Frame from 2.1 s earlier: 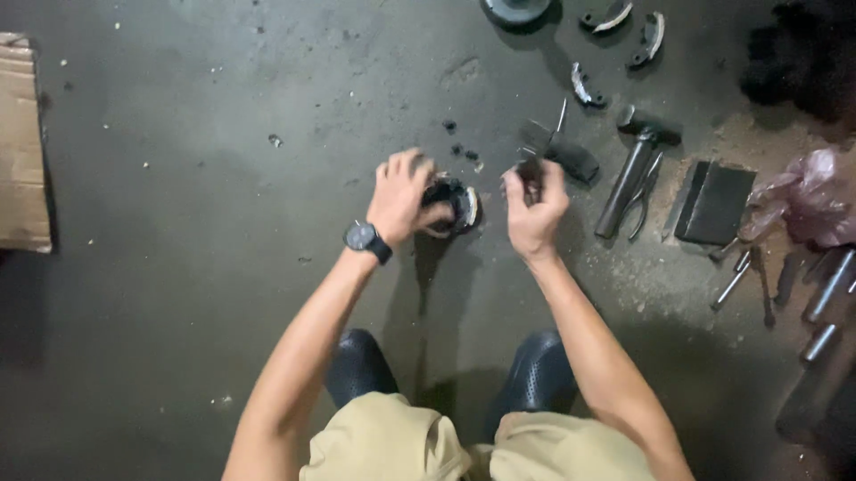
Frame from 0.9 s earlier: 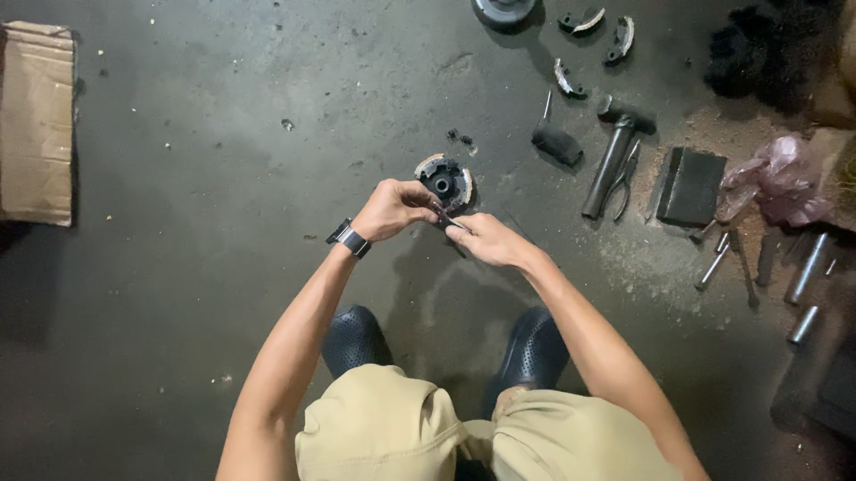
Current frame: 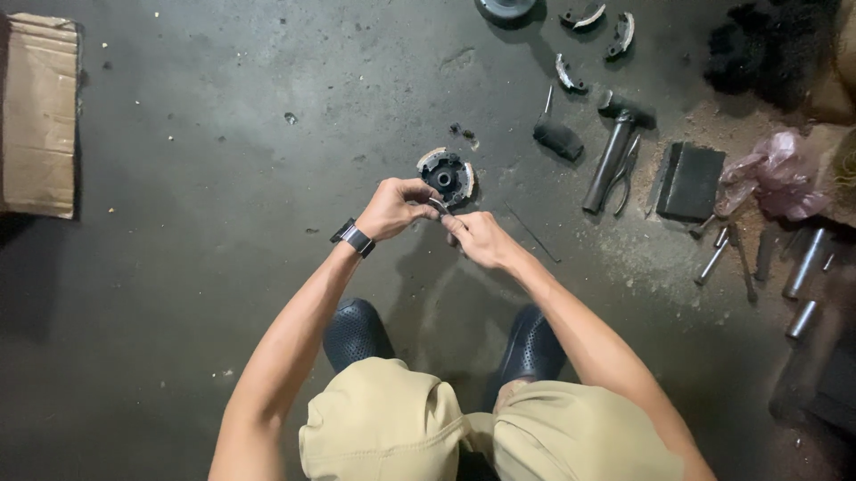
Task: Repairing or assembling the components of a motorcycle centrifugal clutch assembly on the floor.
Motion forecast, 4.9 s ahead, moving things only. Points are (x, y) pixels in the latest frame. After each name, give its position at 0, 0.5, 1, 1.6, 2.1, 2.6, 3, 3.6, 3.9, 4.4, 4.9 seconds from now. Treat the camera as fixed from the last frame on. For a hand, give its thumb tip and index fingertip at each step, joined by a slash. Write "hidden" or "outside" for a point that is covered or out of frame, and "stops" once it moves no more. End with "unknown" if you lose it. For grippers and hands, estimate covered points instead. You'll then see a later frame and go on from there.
metal pliers with curved handles: (448, 215) (451, 213) (497, 177) (492, 196) (461, 206) (517, 169) (484, 188) (451, 217) (453, 216) (451, 214) (482, 195)
small black rubber damper: (455, 128) (455, 128) (455, 128) (455, 128) (455, 128) (440, 130) (430, 132) hidden hidden hidden hidden
left hand: (438, 214)/(439, 197) (435, 198)/(439, 187) (426, 198)/(422, 197) (441, 202)/(444, 194) (442, 213)/(448, 197) (439, 137)/(452, 121) (432, 146)/(433, 134) (435, 210)/(439, 196) (438, 212)/(443, 197) (443, 214)/(445, 197) (413, 192)/(411, 189)
right hand: (445, 219)/(454, 241) (450, 222)/(458, 233) (492, 180)/(482, 187) (487, 201)/(478, 212) (464, 201)/(467, 213) (500, 177)/(493, 179) (479, 195)/(469, 202) (451, 225)/(457, 236) (450, 224)/(457, 239) (450, 216)/(464, 242) (482, 199)/(486, 212)

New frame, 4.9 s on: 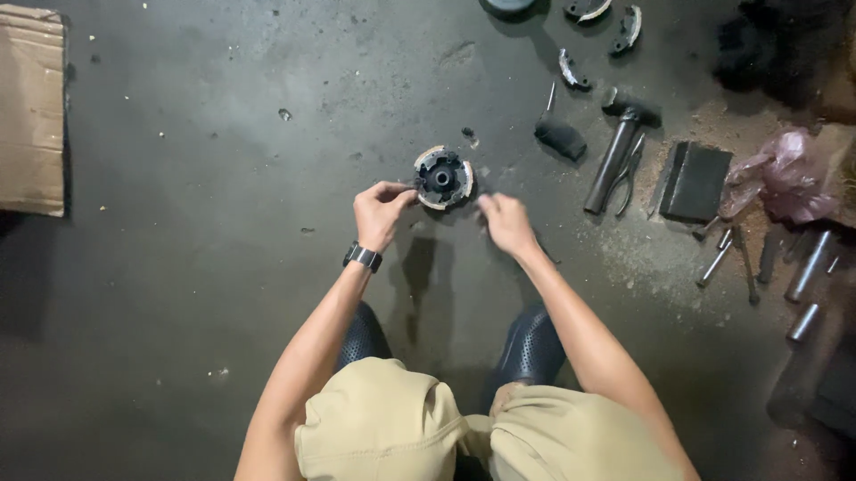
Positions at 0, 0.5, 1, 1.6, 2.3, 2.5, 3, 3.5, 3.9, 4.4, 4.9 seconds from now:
round centrifugal clutch assembly: (441, 178) (435, 175) (436, 164) (436, 159) (436, 167) stops
metal pliers with curved handles: (481, 195) (466, 205) (483, 199) (474, 180) (477, 196) (459, 205) (455, 214) (458, 217) (457, 217) (482, 186) (480, 170)
small black rubber damper: (467, 132) (467, 132) (467, 132) (467, 132) (427, 154) hidden hidden hidden hidden hidden hidden
left hand: (410, 192)/(409, 189) (408, 186)/(405, 181) (438, 187)/(439, 175) (442, 192)/(451, 177) (420, 158)/(422, 149) (423, 182)/(424, 169) (440, 212)/(444, 197) (447, 212)/(453, 195) (448, 210)/(451, 195) (417, 189)/(417, 189) (408, 186)/(405, 183)
right hand: (482, 199)/(486, 212) (461, 214)/(457, 218) (481, 203)/(474, 216) (472, 178)/(478, 191) (477, 198)/(476, 207) (461, 214)/(467, 225) (456, 225)/(463, 235) (450, 230)/(467, 238) (450, 228)/(463, 239) (479, 195)/(473, 206) (473, 180)/(461, 179)

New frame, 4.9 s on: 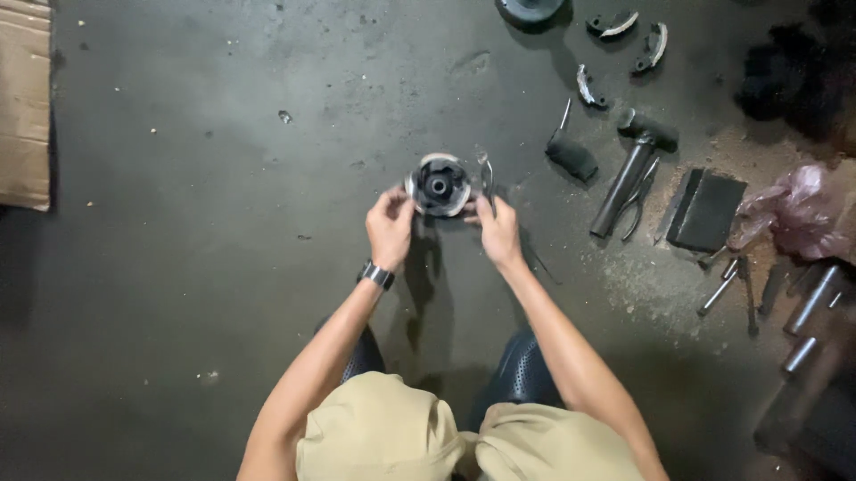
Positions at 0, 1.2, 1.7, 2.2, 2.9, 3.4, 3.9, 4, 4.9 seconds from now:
round centrifugal clutch assembly: (439, 186) (442, 168) (450, 188) (467, 218) stops
metal pliers with curved handles: (487, 184) (481, 179) (513, 148) stops
thin metal hook rod: (538, 257) hidden (520, 242) (487, 219) (467, 214) (461, 225) (453, 224) (453, 221) (467, 217)
left hand: (411, 199)/(408, 195) (450, 203)/(455, 188) (447, 219)/(442, 157) (430, 221)/(429, 194) (452, 221)/(442, 190) (450, 217)/(440, 190) (446, 217)/(439, 198) (447, 215)/(439, 197) (459, 245)/(466, 189)
right hand: (479, 198)/(467, 194) (481, 186)/(487, 190) (525, 254)/(538, 249) (508, 223)/(511, 219) (492, 213)/(496, 213) (480, 235)/(480, 244) (471, 237)/(472, 236) (471, 234)/(472, 233) (532, 205)/(540, 206)

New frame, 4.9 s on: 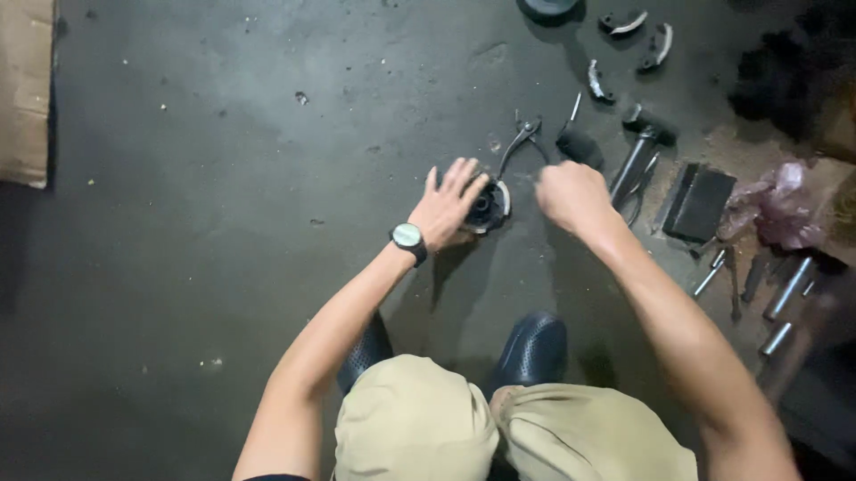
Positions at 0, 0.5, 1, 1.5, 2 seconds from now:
round centrifugal clutch assembly: (481, 204) (475, 204) (474, 205) (475, 203) (464, 211)
thin metal hook rod: (484, 205) (492, 201) (478, 197) (467, 213) hidden
left hand: (470, 235)/(480, 179) (474, 246)/(447, 207) (460, 209)/(444, 178) (456, 206)/(446, 184) (455, 202)/(446, 190)
right hand: (543, 195)/(551, 197) (506, 205)/(512, 202) (490, 202)/(497, 198) (479, 225)/(478, 229) (468, 209)/(467, 210)

